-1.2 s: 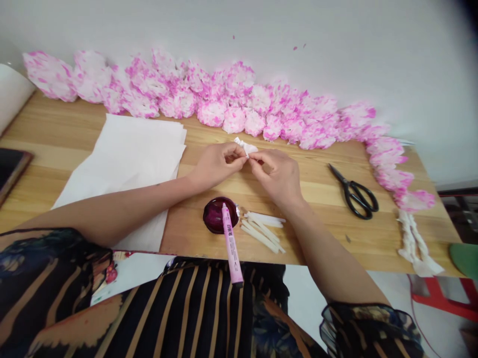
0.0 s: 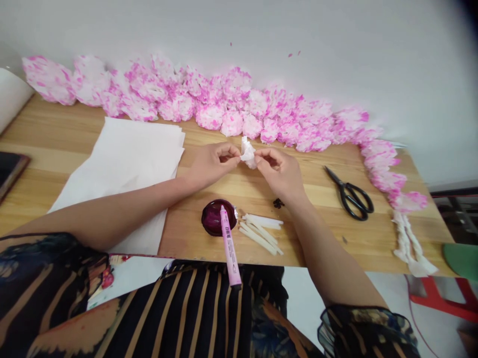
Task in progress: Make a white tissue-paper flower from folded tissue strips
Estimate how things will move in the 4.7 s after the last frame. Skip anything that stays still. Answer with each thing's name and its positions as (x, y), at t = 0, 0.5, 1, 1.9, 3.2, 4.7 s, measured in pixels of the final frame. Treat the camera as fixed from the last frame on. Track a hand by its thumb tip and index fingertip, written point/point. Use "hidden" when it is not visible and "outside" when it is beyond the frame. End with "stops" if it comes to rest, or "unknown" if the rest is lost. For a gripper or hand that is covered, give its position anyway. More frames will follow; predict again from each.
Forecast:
right hand: (255, 159)/(251, 161) (249, 161)/(245, 161) (256, 157)/(251, 156) (253, 156)/(250, 157) (258, 150)/(256, 155) (259, 152)/(257, 156)

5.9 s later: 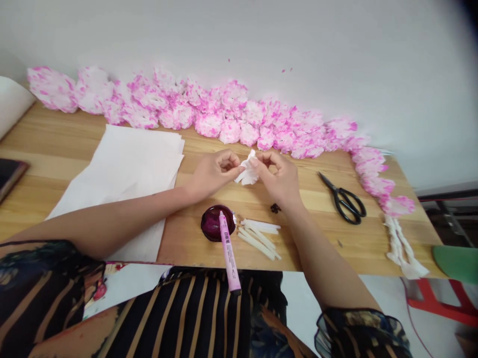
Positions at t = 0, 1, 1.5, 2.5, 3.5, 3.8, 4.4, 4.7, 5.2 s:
white tissue-paper flower: (248, 169) (246, 173) (248, 166) (240, 159) (251, 157) (249, 159) (246, 161) stops
left hand: (246, 168)/(236, 168) (248, 168)/(239, 169) (243, 158)/(235, 162) (236, 164)/(232, 149) (245, 165)/(239, 166) (243, 168)/(236, 171) (237, 166)/(236, 170) (239, 166)/(238, 172) (240, 166)/(240, 171)
right hand: (251, 160)/(252, 166) (249, 163)/(247, 167) (257, 154)/(253, 161) (253, 165)/(248, 146) (254, 162)/(259, 143) (252, 163)/(255, 144) (257, 163)/(258, 143) (259, 159)/(262, 144) (253, 167)/(248, 170)

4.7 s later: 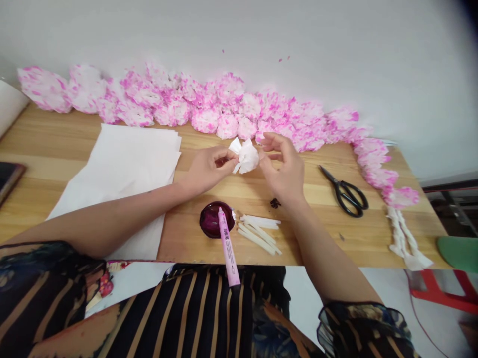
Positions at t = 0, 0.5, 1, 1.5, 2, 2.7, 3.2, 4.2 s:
left hand: (237, 162)/(236, 168) (238, 161)/(238, 167) (239, 165)/(239, 170) (238, 159)/(239, 165) (242, 161)/(234, 154) (244, 161)/(235, 167) (238, 162)/(233, 172) (234, 162)/(237, 167)
right hand: (257, 154)/(260, 138) (251, 163)/(247, 165) (245, 164)/(238, 161) (250, 163)/(245, 157) (251, 159)/(249, 164) (250, 158)/(251, 160) (251, 157)/(250, 164) (249, 162)/(241, 155)

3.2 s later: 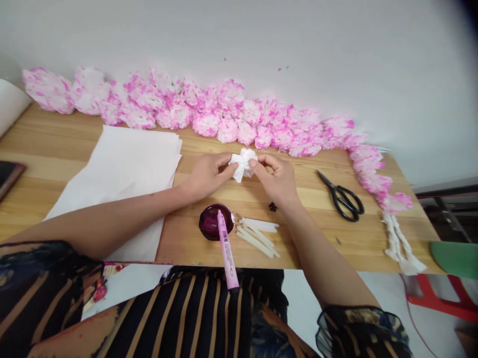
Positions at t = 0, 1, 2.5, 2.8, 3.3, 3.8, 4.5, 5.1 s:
right hand: (251, 161)/(249, 167) (249, 165)/(241, 158) (243, 167)/(240, 169) (244, 167)/(240, 170) (244, 167)/(242, 173) stops

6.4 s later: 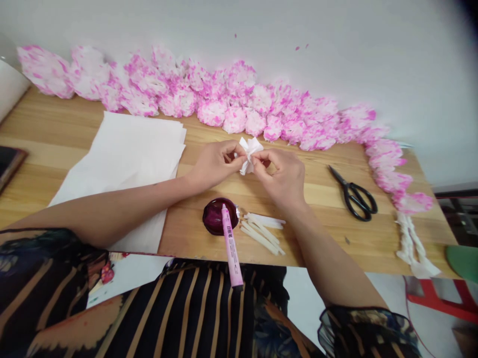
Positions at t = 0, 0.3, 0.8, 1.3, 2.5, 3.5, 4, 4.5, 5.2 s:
left hand: (248, 158)/(243, 163) (248, 159)/(243, 164) (247, 158)/(243, 162) (247, 156)/(242, 162) (245, 153)/(240, 160) (250, 158)/(243, 162) (249, 160)/(243, 167) (245, 153)/(239, 158) (240, 157)/(242, 150)
right hand: (256, 159)/(251, 164) (254, 159)/(250, 163) (257, 159)/(253, 163) (257, 158)/(254, 162) (257, 155)/(253, 162) (255, 157)/(251, 161) (254, 154)/(254, 160) (259, 153)/(258, 167) (258, 155)/(263, 167)

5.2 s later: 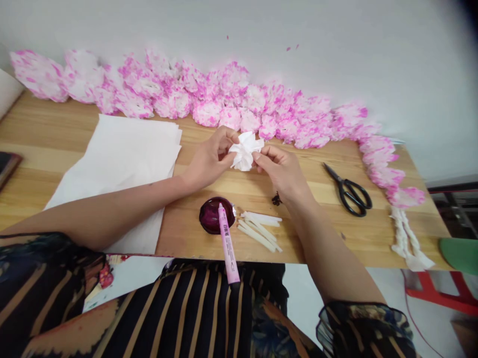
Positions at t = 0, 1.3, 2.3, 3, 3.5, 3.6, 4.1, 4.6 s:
left hand: (235, 156)/(237, 150) (241, 154)/(237, 162) (246, 151)/(236, 161) (240, 158)/(234, 160) (239, 155)/(240, 155) (238, 158)/(242, 150) (241, 161)/(243, 135) (240, 165)/(248, 137)
right hand: (253, 154)/(259, 165) (252, 158)/(253, 165) (251, 160)/(251, 167) (250, 160)/(252, 165) (259, 151)/(258, 144) (251, 156)/(254, 141) (251, 158)/(247, 137) (247, 156)/(251, 131)

